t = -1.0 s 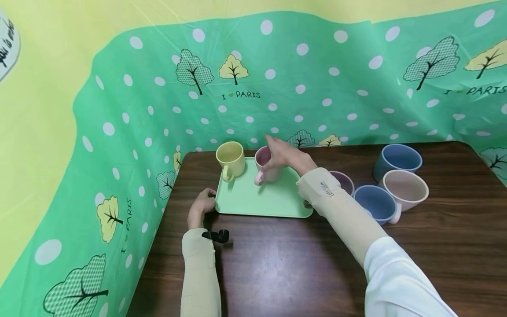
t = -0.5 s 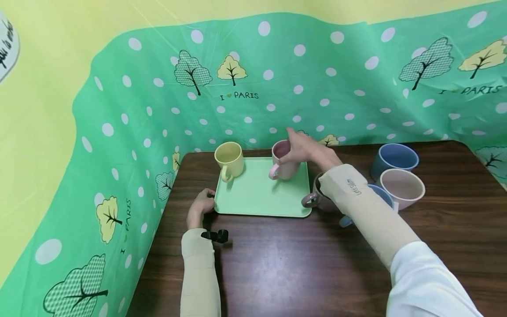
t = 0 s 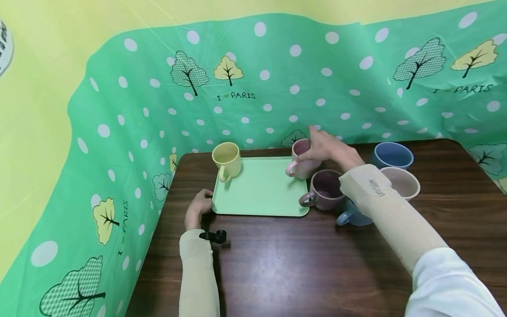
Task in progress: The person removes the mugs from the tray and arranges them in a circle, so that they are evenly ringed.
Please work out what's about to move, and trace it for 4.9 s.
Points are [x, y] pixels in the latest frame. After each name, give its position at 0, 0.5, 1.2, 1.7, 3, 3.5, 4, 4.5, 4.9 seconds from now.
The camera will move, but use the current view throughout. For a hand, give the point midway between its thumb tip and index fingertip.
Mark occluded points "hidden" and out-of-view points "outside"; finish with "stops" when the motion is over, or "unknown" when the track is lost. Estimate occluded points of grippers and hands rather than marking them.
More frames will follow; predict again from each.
pink mug: [303, 158] [318, 159] [320, 161] stops
right hand: [311, 141] [327, 145] [330, 150] [328, 146] [250, 144] [240, 152] [238, 152] [242, 154] [242, 155]

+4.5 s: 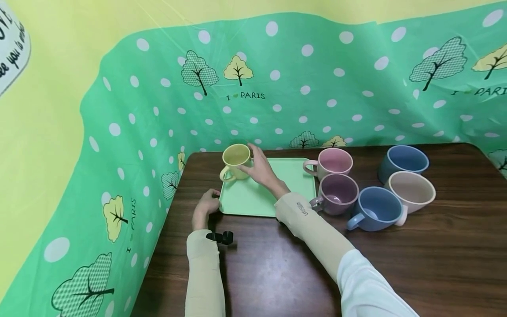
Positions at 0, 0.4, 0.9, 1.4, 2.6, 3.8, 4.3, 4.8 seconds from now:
yellow mug: [237, 162] [238, 164] [238, 163] [240, 165] [267, 140] [335, 124] [359, 133] [363, 149]
right hand: [250, 155] [250, 156] [245, 153] [246, 156] [273, 128] [345, 108] [370, 115] [375, 135]

